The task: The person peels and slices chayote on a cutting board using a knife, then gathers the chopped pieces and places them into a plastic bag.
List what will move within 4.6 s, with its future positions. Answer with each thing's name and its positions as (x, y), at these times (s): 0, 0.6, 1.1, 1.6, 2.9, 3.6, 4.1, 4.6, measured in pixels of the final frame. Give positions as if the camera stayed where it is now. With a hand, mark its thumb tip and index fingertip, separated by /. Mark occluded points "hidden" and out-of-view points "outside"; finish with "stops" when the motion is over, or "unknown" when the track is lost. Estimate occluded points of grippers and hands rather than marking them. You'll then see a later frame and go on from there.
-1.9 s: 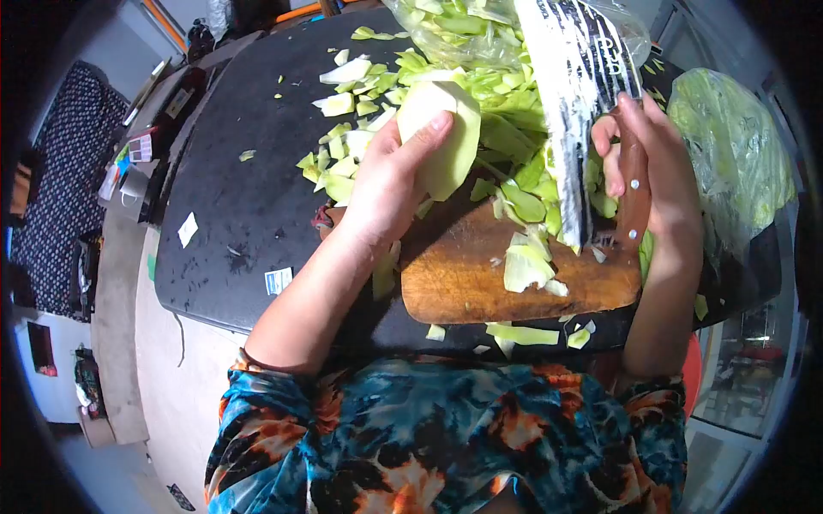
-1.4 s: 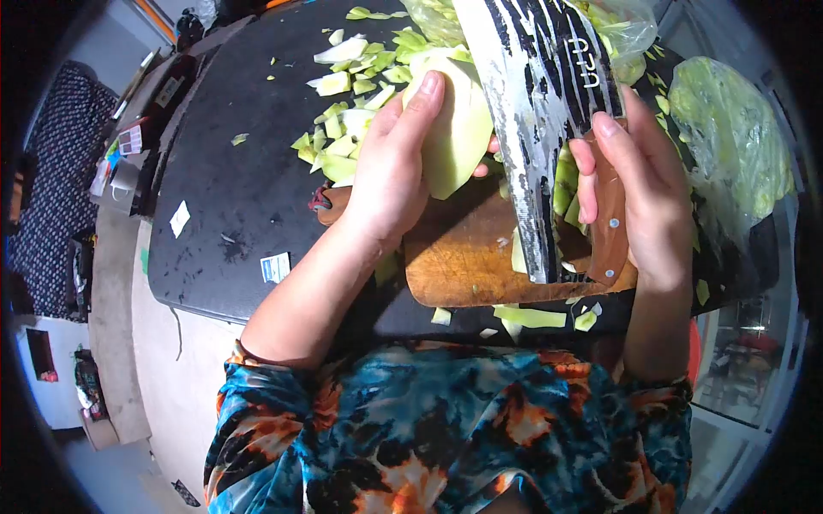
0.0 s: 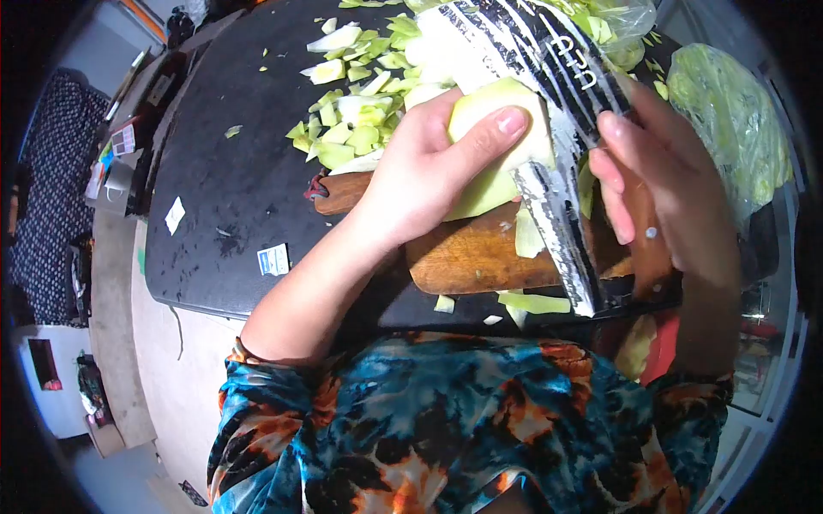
peeled pale green chayote: (499, 146) (488, 144) (462, 116) (580, 141) (634, 207) (621, 214) (626, 207) (599, 216)
striped cleaver with wooden handle: (566, 109) (547, 114) (529, 111) (590, 42) (578, 107) (596, 140) (595, 118) (582, 142)
left hand: (522, 116)/(524, 121) (508, 102)/(510, 103) (468, 78)/(488, 76) (529, 113)/(557, 61) (462, 155)/(443, 89) (523, 198)/(483, 134) (537, 118)/(489, 18) (548, 165)/(523, 105)
right hand: (605, 116)/(570, 94) (597, 113)/(558, 102) (577, 103)/(548, 64) (561, 188)/(547, 112) (608, 226)/(620, 143) (583, 228)/(591, 167) (603, 207)/(589, 179) (568, 198)/(563, 188)

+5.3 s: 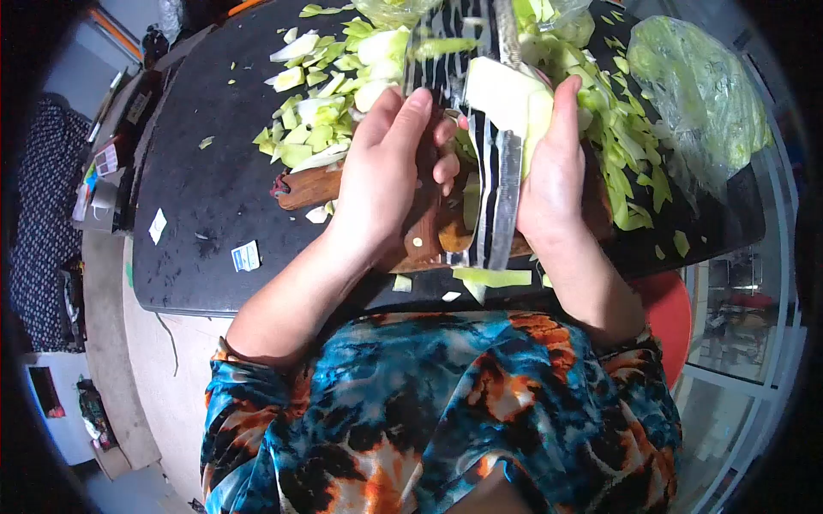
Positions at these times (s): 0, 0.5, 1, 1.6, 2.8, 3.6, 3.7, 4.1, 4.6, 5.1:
peeled pale green chayote: (525, 122) (507, 121) (504, 121) (504, 132) (495, 152) (495, 135) (503, 134) (503, 131) (496, 137) (558, 147)
striped cleaver with wooden handle: (463, 103) (354, 77) (413, 61) (433, 71) (433, 106) (441, 106) (444, 104) (374, 83) (391, 76) (417, 89)
left hand: (419, 93)/(434, 113) (330, 60)/(341, 55) (363, 62)/(373, 62) (385, 75)/(382, 76) (388, 94)/(389, 120) (414, 103)/(420, 119) (409, 100)/(420, 119) (349, 70)/(357, 78) (375, 106)/(370, 76) (414, 120)/(407, 81)
right hand: (581, 85)/(482, 78) (512, 99)/(487, 81) (484, 110)/(484, 73) (477, 122)/(483, 87) (467, 143)/(463, 113) (529, 87)/(474, 86) (560, 88)/(480, 83) (541, 78)/(482, 81) (509, 88)/(480, 93) (610, 94)/(541, 78)

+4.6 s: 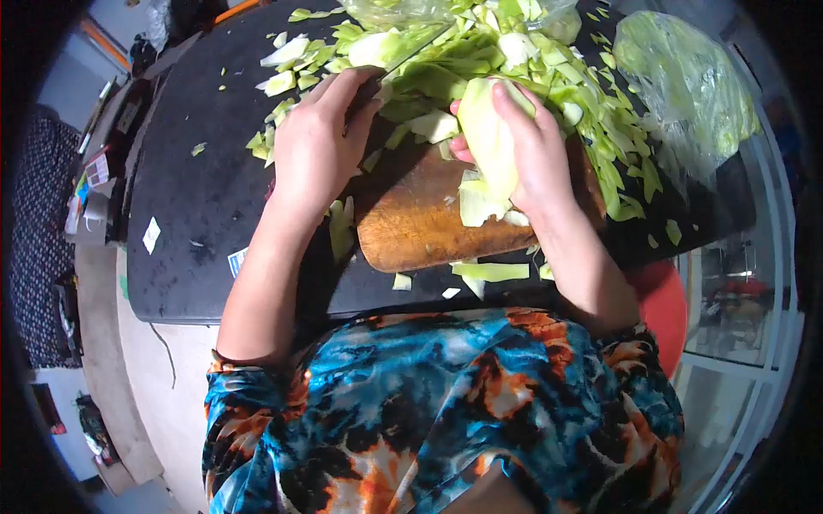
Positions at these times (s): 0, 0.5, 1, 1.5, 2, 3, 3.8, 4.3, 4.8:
peeled pale green chayote: (491, 134) (552, 140) (446, 160) (431, 161) (432, 172) (408, 127) (684, 197) hidden hidden
striped cleaver with wooden handle: (386, 77) (412, 89) (367, 102) (367, 102) (367, 102) (367, 102) (367, 102) (396, 98) (384, 93)
left hand: (372, 106)/(366, 76) (409, 119)/(402, 81) (455, 169)/(442, 100) (433, 142)/(422, 103) (426, 139)/(424, 111) (426, 127)/(406, 89) (278, 72)/(309, 61) (321, 167)/(321, 135) (321, 148)/(313, 123)
right hand: (502, 86)/(474, 91) (601, 88)/(533, 75) (447, 123)/(438, 105) (454, 116)/(452, 114) (447, 148)/(454, 136) (436, 115)/(436, 99) (698, 229)/(686, 205) (674, 294)/(672, 292) (597, 64)/(601, 33)

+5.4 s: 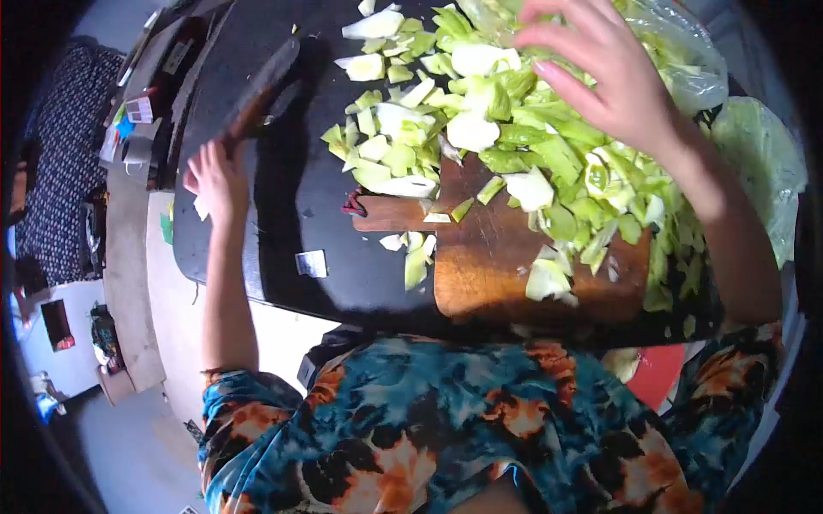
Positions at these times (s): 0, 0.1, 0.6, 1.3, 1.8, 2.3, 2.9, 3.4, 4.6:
striped cleaver with wooden handle: (261, 94) (263, 105) (264, 113) stops
large clear plastic bag of peels: (617, 39) (617, 39) (617, 39) (617, 39) (617, 39) (617, 39) outside outside hidden
handful of green chayote peels: hidden hidden (516, 137) (516, 137) (539, 140) (518, 109) (586, 83) outside hidden
left hand: (239, 147)/(222, 142) (251, 164)/(234, 154) (374, 300)/(370, 244) (349, 83)/(337, 75) (554, 119)/(486, 75) (550, 62)/(536, 52) (656, 37)/(640, 18) outside unknown
right hand: (557, 64)/(527, 37) (588, 96)/(571, 64) (498, 358)/(482, 334) (647, 143)/(671, 116) (605, 128)/(647, 133) (549, 65)/(539, 80) (710, 51)/(696, 15) unknown

